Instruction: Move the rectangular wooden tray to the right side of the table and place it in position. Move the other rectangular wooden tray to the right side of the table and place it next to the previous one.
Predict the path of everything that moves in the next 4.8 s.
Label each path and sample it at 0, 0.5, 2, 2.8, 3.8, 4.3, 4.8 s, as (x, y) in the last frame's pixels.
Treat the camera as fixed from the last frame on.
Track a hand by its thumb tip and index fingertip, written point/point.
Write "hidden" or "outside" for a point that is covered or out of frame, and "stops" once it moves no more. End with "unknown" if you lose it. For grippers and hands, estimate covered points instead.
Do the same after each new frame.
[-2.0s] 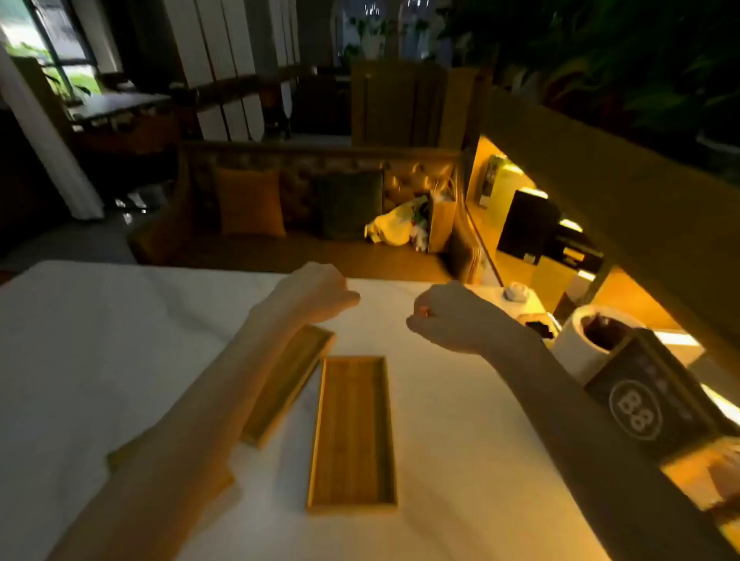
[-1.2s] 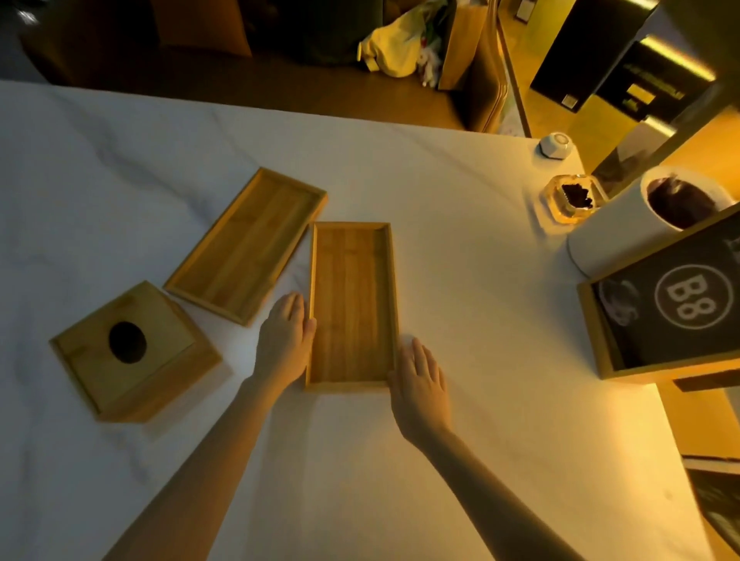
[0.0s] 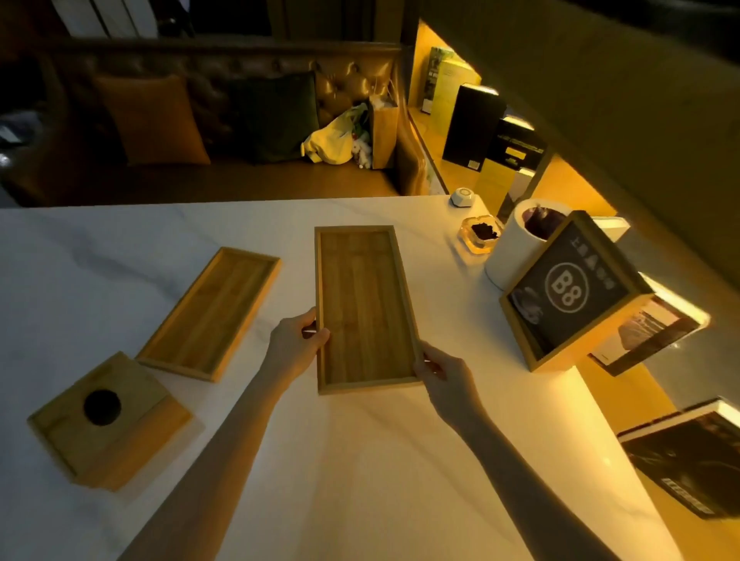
rectangular wooden tray: (363, 304) (464, 292) (465, 306) (469, 306) stops
left hand: (329, 326)/(325, 310) (434, 310)/(421, 295) (444, 321)/(434, 311) (461, 352)/(440, 326) (463, 357)/(446, 328) (396, 313)/(383, 335) (218, 292)/(211, 274)
right hand: (417, 358)/(410, 338) (521, 341)/(506, 325) (509, 380)/(509, 349) (504, 377)/(502, 367) (502, 385)/(506, 361) (445, 311)/(449, 318) (270, 314)/(277, 300)

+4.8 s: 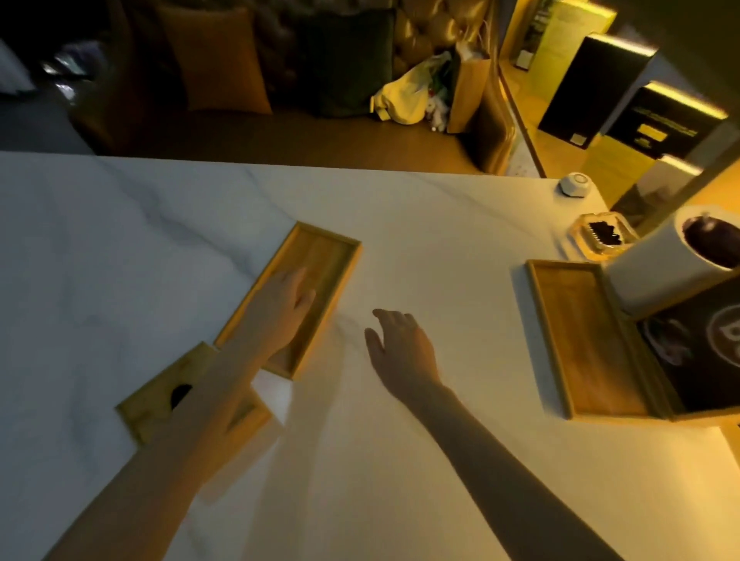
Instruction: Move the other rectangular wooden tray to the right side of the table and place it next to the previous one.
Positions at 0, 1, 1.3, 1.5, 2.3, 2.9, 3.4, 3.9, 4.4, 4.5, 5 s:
rectangular wooden tray: (303, 289) (300, 294) (312, 294) (331, 291) (464, 306) (480, 326) (484, 329) (484, 328) (487, 328) (490, 327) (494, 328)
left hand: (310, 288)/(301, 264) (241, 303)/(244, 295) (263, 306)/(257, 294) (282, 306)/(274, 294) (443, 348)/(433, 347) (466, 356)/(454, 347) (468, 358)/(452, 344) (464, 357)/(448, 346) (467, 372)/(449, 348) (478, 387)/(457, 358) (505, 420)/(459, 376)
right hand: (370, 325)/(374, 305) (299, 344)/(300, 319) (332, 345)/(331, 321) (357, 353)/(360, 320) (536, 389)/(526, 350) (547, 394)/(541, 362) (546, 394)/(546, 362) (547, 387)/(544, 367) (537, 425)/(545, 398) (534, 444)/(544, 404) (545, 440)/(544, 411)

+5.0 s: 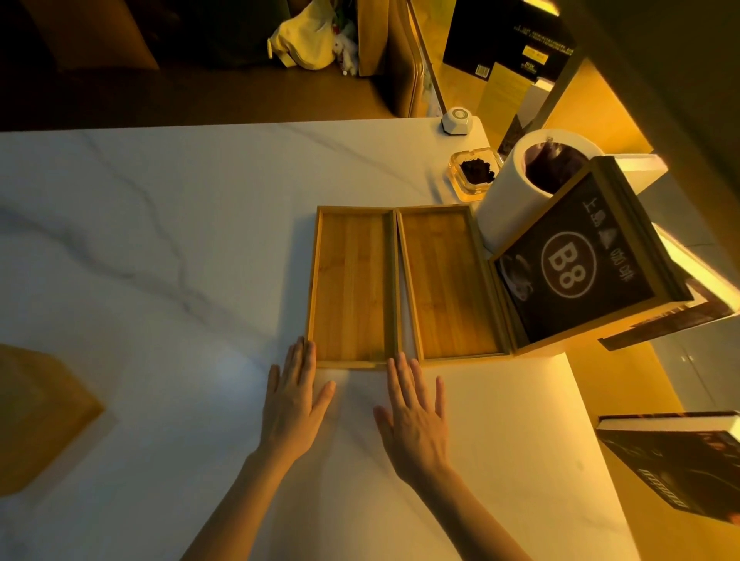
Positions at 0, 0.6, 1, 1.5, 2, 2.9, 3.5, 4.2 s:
left hand: (333, 379)/(305, 339) (342, 381)/(315, 341) (347, 385)/(323, 344) (390, 379)/(372, 354) (421, 390)/(416, 347) (419, 363)/(416, 332) (411, 374)/(416, 336) (374, 356)/(369, 354)
right hand: (381, 393)/(396, 362) (390, 391)/(407, 359) (396, 391)/(412, 361) (401, 401)/(417, 354) (450, 380)/(475, 346) (457, 378)/(481, 349) (458, 380)/(479, 349) (411, 355)/(417, 357)

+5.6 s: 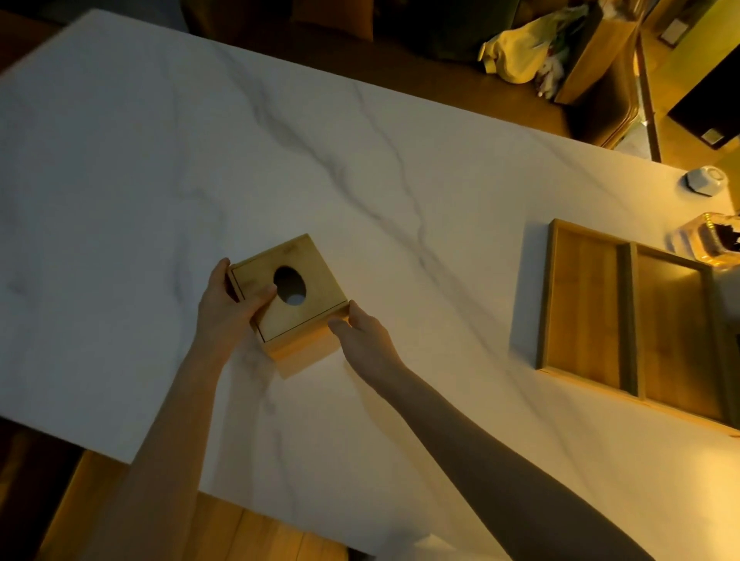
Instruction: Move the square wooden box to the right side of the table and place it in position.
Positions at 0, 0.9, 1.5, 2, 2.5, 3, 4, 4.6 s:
square wooden box with oval hole: (289, 297) (507, 292) (697, 439) (696, 490) (699, 491) (694, 488) (723, 482) outside
left hand: (276, 285)/(231, 259) (516, 280)/(495, 285) outside/(720, 400) outside/(709, 439) outside outside outside outside
right hand: (334, 314)/(338, 306) (582, 350)/(594, 328) outside outside outside outside outside outside

